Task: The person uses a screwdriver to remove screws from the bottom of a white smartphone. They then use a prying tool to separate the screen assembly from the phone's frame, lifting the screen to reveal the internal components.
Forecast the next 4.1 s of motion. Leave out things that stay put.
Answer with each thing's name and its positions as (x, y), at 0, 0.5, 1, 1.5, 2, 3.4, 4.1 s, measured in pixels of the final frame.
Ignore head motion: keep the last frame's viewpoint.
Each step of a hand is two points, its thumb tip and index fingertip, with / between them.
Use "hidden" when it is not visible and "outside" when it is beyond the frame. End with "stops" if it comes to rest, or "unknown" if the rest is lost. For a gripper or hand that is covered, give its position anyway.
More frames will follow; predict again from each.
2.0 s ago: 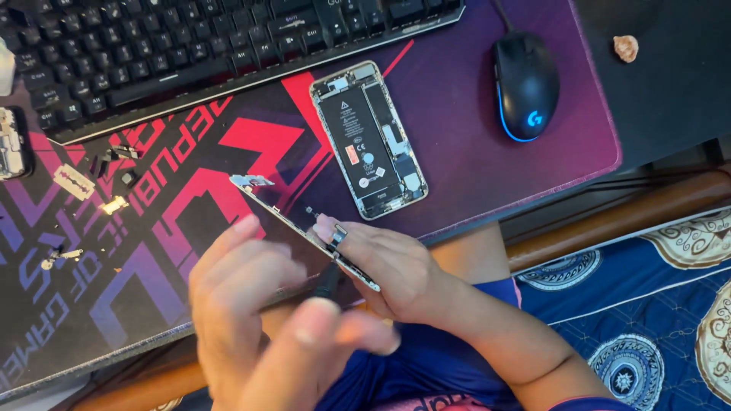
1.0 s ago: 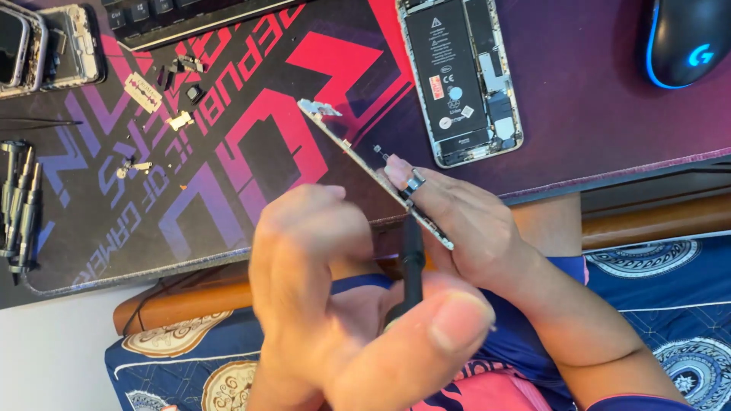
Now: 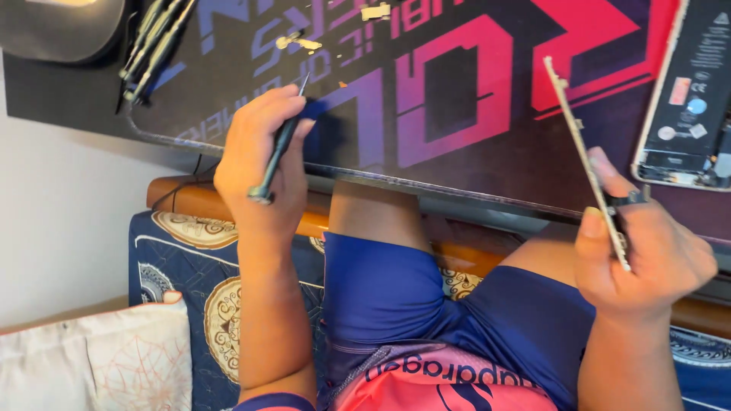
black precision screwdriver: (281, 143) (282, 147) (211, 174) (588, 304) (676, 324) (469, 230) (490, 240)
white phone screen assembly: (586, 163) (594, 166) (579, 189) (590, 207) (589, 208) (587, 213) (586, 216)
left hand: (300, 117)/(300, 106) (297, 136)/(282, 107) (262, 154)/(234, 130) (672, 305)/(617, 244) (726, 312)/(676, 278) (558, 207)/(522, 160) (578, 217)/(535, 171)
right hand: (598, 209)/(605, 208) (599, 208)/(606, 202) (578, 200)/(623, 174) (594, 221)/(602, 205) (586, 219)/(610, 206) (573, 207)/(604, 203) (574, 205)/(605, 206)

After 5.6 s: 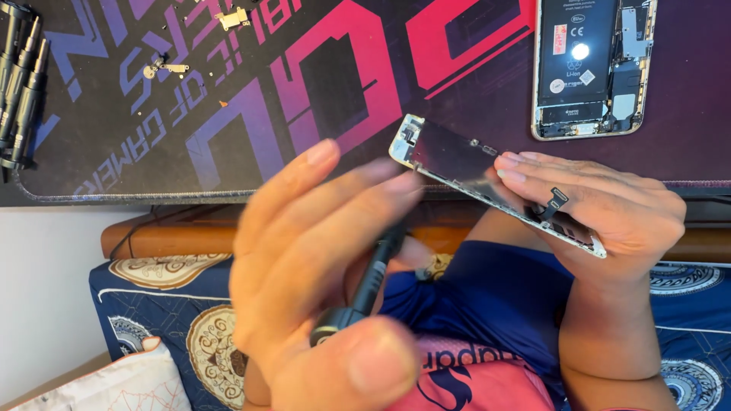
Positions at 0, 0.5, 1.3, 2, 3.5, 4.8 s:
black precision screwdriver: (371, 277) (288, 267) (145, 203) (125, 205) (345, 301) (395, 264)
white phone screen assembly: (493, 185) (502, 178) (530, 127) (524, 140) (503, 235) (374, 159)
left hand: (388, 352)/(427, 228) (361, 226)/(342, 206) (144, 177)/(139, 171) (128, 195)/(121, 165) (365, 242)/(367, 230) (471, 234)/(449, 184)
right hand: (485, 176)/(508, 170) (491, 179)/(512, 169) (549, 153)/(571, 137) (539, 163)/(554, 136) (689, 292)/(645, 191) (445, 166)/(438, 157)

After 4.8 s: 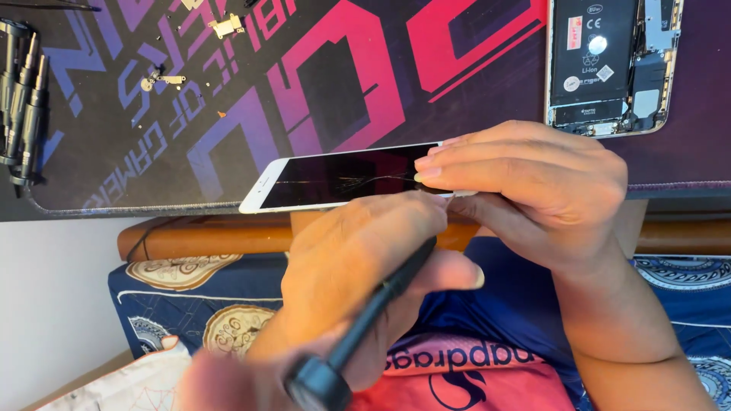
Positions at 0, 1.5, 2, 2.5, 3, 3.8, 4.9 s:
black precision screwdriver: (383, 297) (465, 322) (451, 347) (263, 357) (115, 212) (78, 253) (339, 321)
white phone screen assembly: (365, 177) (360, 175) (363, 178) (353, 172) (387, 134) (370, 146) (344, 187)
left hand: (461, 266)/(438, 211) (489, 300)/(444, 241) (448, 384)/(448, 261) (354, 302)/(316, 275) (126, 180)/(121, 167) (94, 248)/(101, 208) (346, 321)/(374, 231)
right hand: (439, 183)/(432, 174) (447, 184)/(429, 174) (437, 183)/(427, 175) (422, 177)/(427, 168) (448, 133)/(449, 119) (402, 139)/(410, 136) (409, 198)/(398, 186)

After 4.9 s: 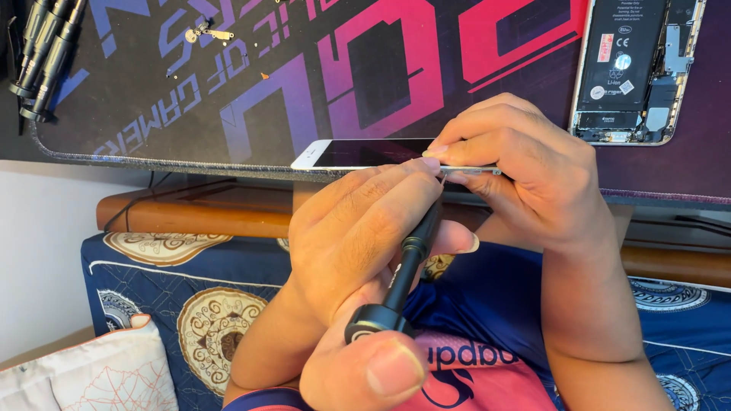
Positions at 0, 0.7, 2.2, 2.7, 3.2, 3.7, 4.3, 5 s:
black precision screwdriver: (409, 260) (470, 260) (171, 164) (157, 157) (139, 164) (304, 309) (350, 288) (391, 312)
white phone screen assembly: (394, 155) (403, 157) (430, 150) (427, 152) (420, 153) (416, 166) (418, 167) (428, 161)
left hand: (430, 252)/(442, 186) (489, 270)/(471, 214) (179, 137)/(179, 123) (166, 166)/(169, 120) (144, 170)/(165, 145) (366, 295)/(347, 257) (402, 250)/(372, 213) outside/(428, 301)
right hand: (459, 171)/(445, 161) (464, 173)/(449, 158) (462, 148)/(469, 144) (459, 149)/(464, 148) (454, 148)/(465, 150) (426, 188)/(457, 164) stops

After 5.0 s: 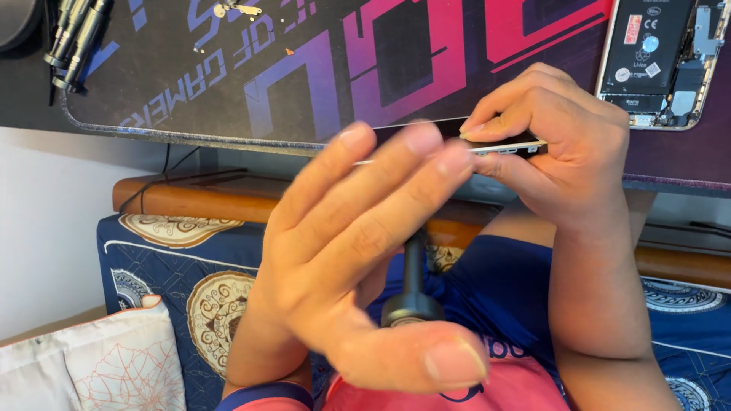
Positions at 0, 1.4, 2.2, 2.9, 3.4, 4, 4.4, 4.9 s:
black precision screwdriver: (413, 260) (185, 131) (240, 312) (398, 305) (396, 262) (412, 329) (438, 339) (478, 353)
white phone screen assembly: (448, 135) (460, 133) (487, 75) (506, 259) (504, 244) (516, 265) (532, 270) (521, 277)
thin metal shield plate: hidden hidden (491, 86) (507, 267) (505, 249) (519, 272) (536, 275) (530, 291)
left hand: (469, 370)/(453, 245) (196, 97)/(197, 93) (230, 254)/(248, 216) (458, 264)/(449, 301) (450, 238)/(437, 284) (463, 267)/(439, 308) (495, 259)/(431, 238) (505, 275)/(484, 233)
right hand: (450, 159)/(477, 141) (472, 116)/(498, 129) (567, 121)/(557, 128) (600, 187)/(497, 165) (607, 165)/(502, 140) (637, 187)/(526, 184) (709, 243)/(537, 194) (700, 259)/(510, 242)

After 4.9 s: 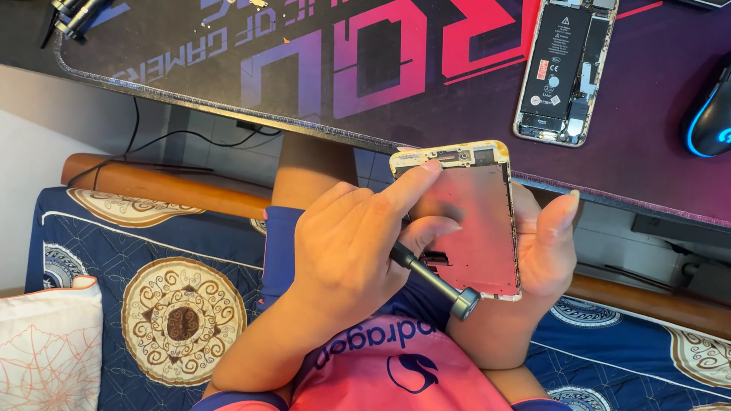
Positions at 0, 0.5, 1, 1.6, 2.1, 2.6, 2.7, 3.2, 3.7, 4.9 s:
black precision screwdriver: (420, 269) (382, 250) (299, 230) (435, 336) (379, 369) (134, 112) (129, 99) (181, 16) (130, 57) outside
white phone screen assembly: (457, 219) (455, 204) (456, 199) (532, 110) (498, 155) (486, 145) (480, 141) (457, 135) (463, 124) outside
thin metal shield plate: (463, 228) (457, 230) (444, 259) (525, 183) (565, 278) outside outside outside outside hidden
left hand: (445, 211)/(431, 170) (427, 212)/(384, 176) (391, 207)/(375, 196) (441, 265)/(455, 241) (404, 286)/(413, 268) (95, 51)/(111, 50) (81, 38)/(105, 30) (129, 28)/(142, 20) (117, 34)/(127, 28) outside
right hand: (572, 200)/(451, 190) (548, 180)/(453, 187) (490, 202)/(453, 170) (539, 259)/(511, 116) (487, 195)/(477, 143) (436, 190)/(473, 76) (433, 173)/(471, 74) (414, 160)/(446, 81) (441, 137)/(452, 66) (532, 103)/(546, 47)

